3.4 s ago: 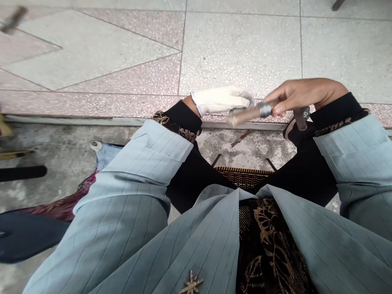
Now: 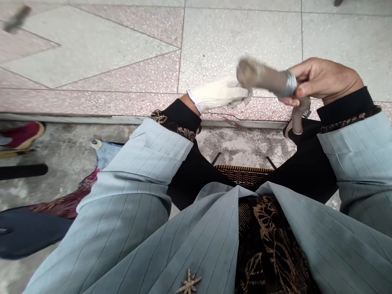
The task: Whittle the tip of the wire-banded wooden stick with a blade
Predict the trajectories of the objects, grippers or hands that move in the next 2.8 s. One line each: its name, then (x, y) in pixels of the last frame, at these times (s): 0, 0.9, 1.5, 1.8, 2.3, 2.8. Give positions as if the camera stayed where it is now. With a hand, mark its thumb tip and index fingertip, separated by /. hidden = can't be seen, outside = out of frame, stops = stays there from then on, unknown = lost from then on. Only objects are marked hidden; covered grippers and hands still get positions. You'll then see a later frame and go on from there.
wire-banded wooden stick: (294, 87) (274, 105) (289, 56) (274, 86) (276, 109) (282, 67)
left hand: (251, 95)/(248, 102) (247, 101)/(245, 107) (255, 102)/(252, 109) (256, 106)/(253, 109) (247, 99)/(247, 103) (253, 104)/(249, 107)
right hand: (289, 99)/(280, 98) (267, 112)/(272, 112) (275, 55)/(284, 61) (266, 95)/(269, 95) (270, 117)/(267, 115) (273, 81)/(279, 79)

